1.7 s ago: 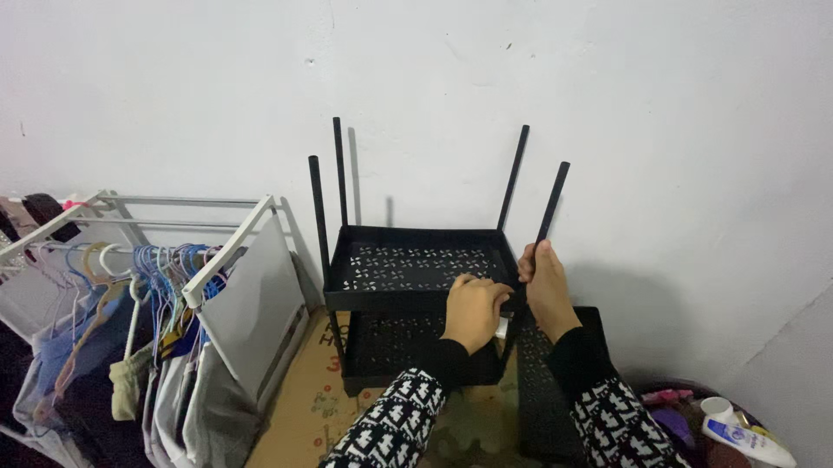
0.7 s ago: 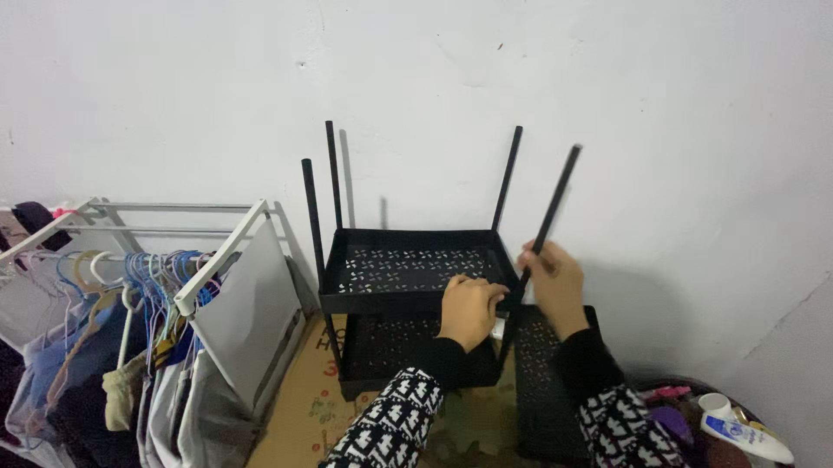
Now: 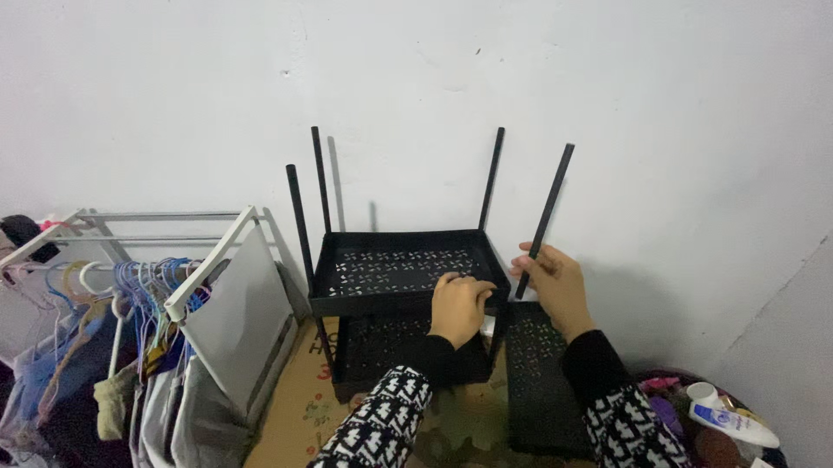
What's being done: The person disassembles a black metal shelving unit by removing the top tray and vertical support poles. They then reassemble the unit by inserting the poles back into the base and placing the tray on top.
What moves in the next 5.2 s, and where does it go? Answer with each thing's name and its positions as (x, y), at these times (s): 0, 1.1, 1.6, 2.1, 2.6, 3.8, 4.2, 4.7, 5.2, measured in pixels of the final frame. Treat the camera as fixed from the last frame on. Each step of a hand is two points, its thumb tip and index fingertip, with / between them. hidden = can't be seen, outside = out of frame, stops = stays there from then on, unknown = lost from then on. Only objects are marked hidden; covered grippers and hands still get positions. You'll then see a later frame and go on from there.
black support pole: (544, 221) (548, 346) (524, 363) (518, 372) (515, 371) hidden hidden hidden hidden
left hand: (487, 290)/(493, 288) (545, 359)/(541, 347) (519, 384)/(519, 376) (518, 367)/(516, 376) (520, 363)/(518, 372) (493, 247)/(495, 237) (476, 238)/(457, 213) (476, 238)/(452, 209) (479, 252)/(459, 214)
right hand: (523, 259)/(521, 249) (545, 376)/(538, 370) (533, 390)/(536, 388) (523, 390)/(528, 380) (523, 392)/(521, 385) (528, 238)/(528, 229) (518, 207)/(515, 208) (489, 201)/(488, 198) (481, 209)/(484, 203)

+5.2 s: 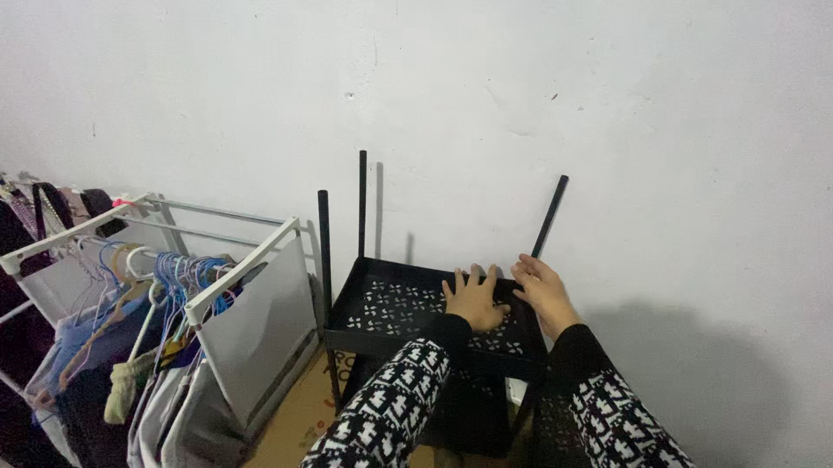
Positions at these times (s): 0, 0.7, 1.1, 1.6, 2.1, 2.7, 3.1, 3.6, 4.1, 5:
black support pole: (547, 227) (545, 230) (545, 231) (547, 226) (566, 224) (599, 241) (621, 290) (629, 362) (568, 435) (538, 450)
left hand: (507, 311)/(492, 265) (500, 319)/(490, 274) (496, 320)/(488, 272) (495, 319)/(489, 272) (495, 322)/(490, 274) (511, 318)/(491, 270) (568, 310)/(567, 279) (604, 413)/(606, 388) (528, 458)/(528, 441) outside/(553, 456)
right hand: (516, 266)/(521, 258) (530, 262)/(536, 257) (530, 262)/(536, 256) (533, 257)/(535, 250) (550, 253)/(550, 246) (584, 273)/(586, 267) (610, 322)/(613, 317) (620, 399)/(621, 396) (562, 459)/(568, 453) outside

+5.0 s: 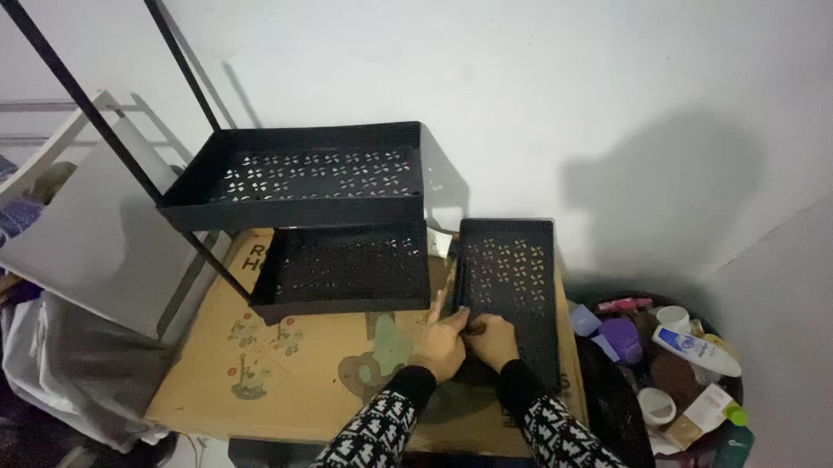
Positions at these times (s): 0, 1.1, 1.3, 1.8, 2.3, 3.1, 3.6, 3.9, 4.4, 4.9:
black support pole: (82, 100) (82, 100) (82, 100) (48, 128) (108, 127) (98, 113) (144, 141) (152, 143) (329, 178) (481, 262)
left hand: (457, 339)/(467, 312) (268, 287)/(239, 255) (161, 274)/(68, 250) (90, 223)/(29, 181) (111, 215)/(94, 188) (128, 244)/(122, 214) (133, 241)/(124, 210) (103, 234)/(92, 210) (268, 240)/(277, 219) (457, 301)/(461, 281)
right hand: (467, 334)/(473, 326) (308, 251)/(320, 244) (207, 246)/(221, 235) (67, 208)/(86, 143) (106, 200)/(125, 175) (68, 184)/(86, 175) (108, 197)/(122, 192) (114, 202)/(134, 195) (315, 246)/(321, 237) (469, 304)/(469, 299)

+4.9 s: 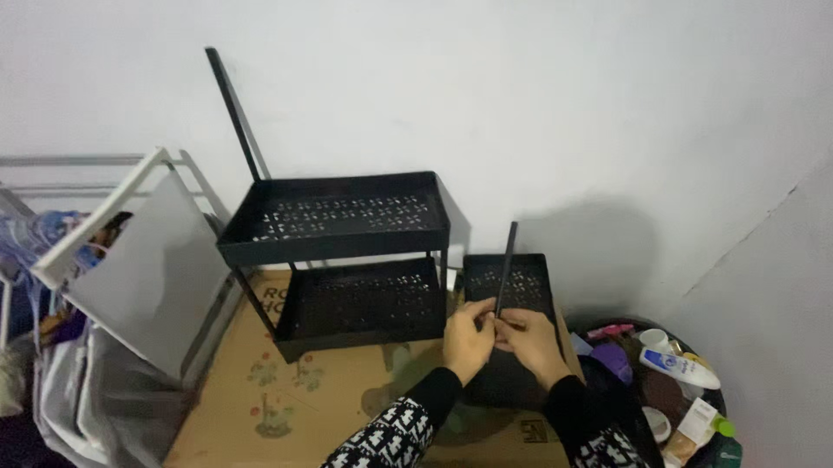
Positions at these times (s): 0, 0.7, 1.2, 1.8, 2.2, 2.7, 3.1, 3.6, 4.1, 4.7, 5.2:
black support pole: (504, 282) (484, 336) hidden hidden hidden hidden hidden hidden hidden hidden hidden
black support pole: (234, 116) (234, 116) (234, 116) (234, 116) (234, 116) (234, 116) (221, 117) (224, 116) (220, 115) (220, 96) (240, 92)
left hand: (490, 314)/(490, 298) (493, 353)/(484, 363) (478, 320)/(472, 319) (345, 265)/(321, 249) (245, 225)/(194, 204) (208, 180)/(179, 177) (229, 196)/(223, 195) (221, 222)/(224, 190) (221, 223)/(223, 191) (224, 224)/(225, 194) (216, 221)/(219, 191)
right hand: (495, 319)/(492, 316) (489, 361)/(497, 365) (484, 318)/(486, 316) (384, 239)/(383, 229) (282, 184)/(293, 164) (219, 153)/(244, 134) (219, 157)/(243, 145) (221, 159)/(237, 148) (222, 157)/(234, 152) (212, 134)/(217, 127) (222, 132)/(228, 127)

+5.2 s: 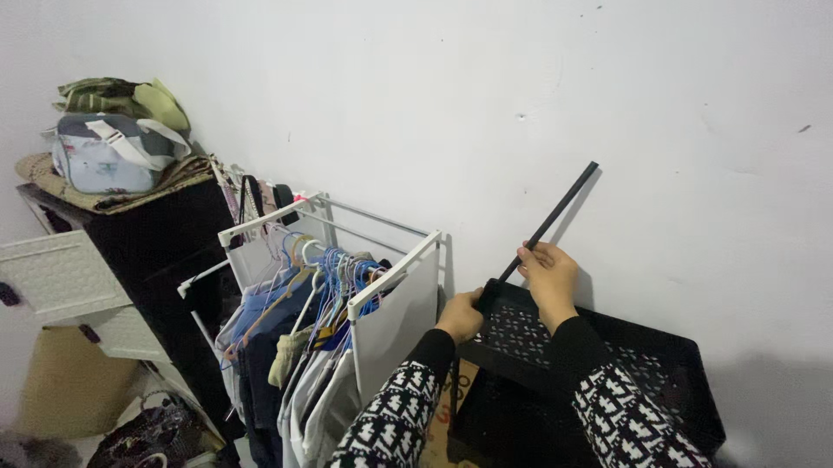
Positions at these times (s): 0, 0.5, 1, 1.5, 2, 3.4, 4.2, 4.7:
black support pole: (547, 222) (574, 243) (595, 269) (623, 319) (742, 390) outside hidden hidden
left hand: (473, 315)/(480, 287) (509, 298)/(498, 276) (528, 321)/(520, 308) (559, 387)/(553, 372) outside outside outside outside
right hand: (521, 251)/(523, 247) (546, 265)/(548, 261) (577, 286)/(565, 285) (606, 353)/(593, 350) (735, 458)/(722, 436) outside outside outside

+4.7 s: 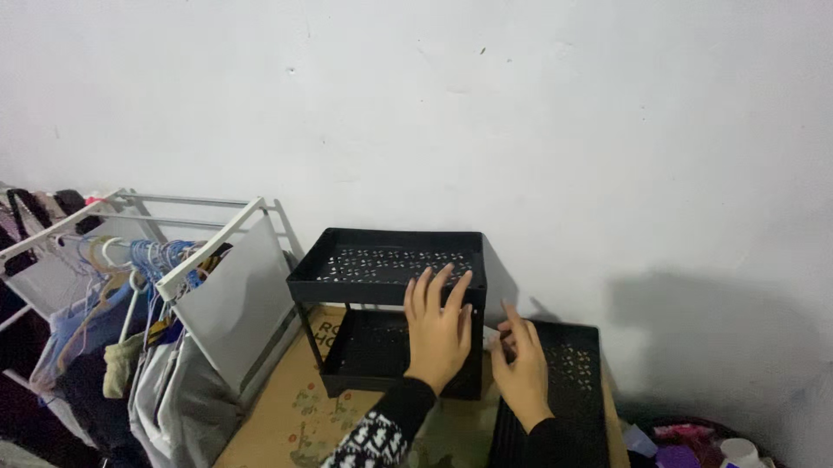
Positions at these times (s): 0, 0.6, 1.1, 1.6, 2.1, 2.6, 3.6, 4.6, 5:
black perforated shelf tray: (391, 264) (392, 265) (392, 263) (394, 266) (393, 265) (391, 264) (382, 269) (350, 278) (351, 273)
left hand: (467, 306)/(465, 274) (460, 289)/(469, 282) (462, 289)/(469, 283) (463, 289)/(468, 285) (464, 286)/(469, 283) (462, 284)/(469, 280) (385, 293)/(375, 268) (289, 309)/(284, 292) (299, 310)/(297, 298)
right hand: (495, 340)/(506, 299) (470, 340)/(492, 296) (475, 319)/(490, 300) (478, 311)/(470, 311) (481, 306)/(468, 302) (482, 306)/(467, 321) (418, 301)/(446, 279) (279, 300)/(283, 282) (276, 296)/(282, 284)

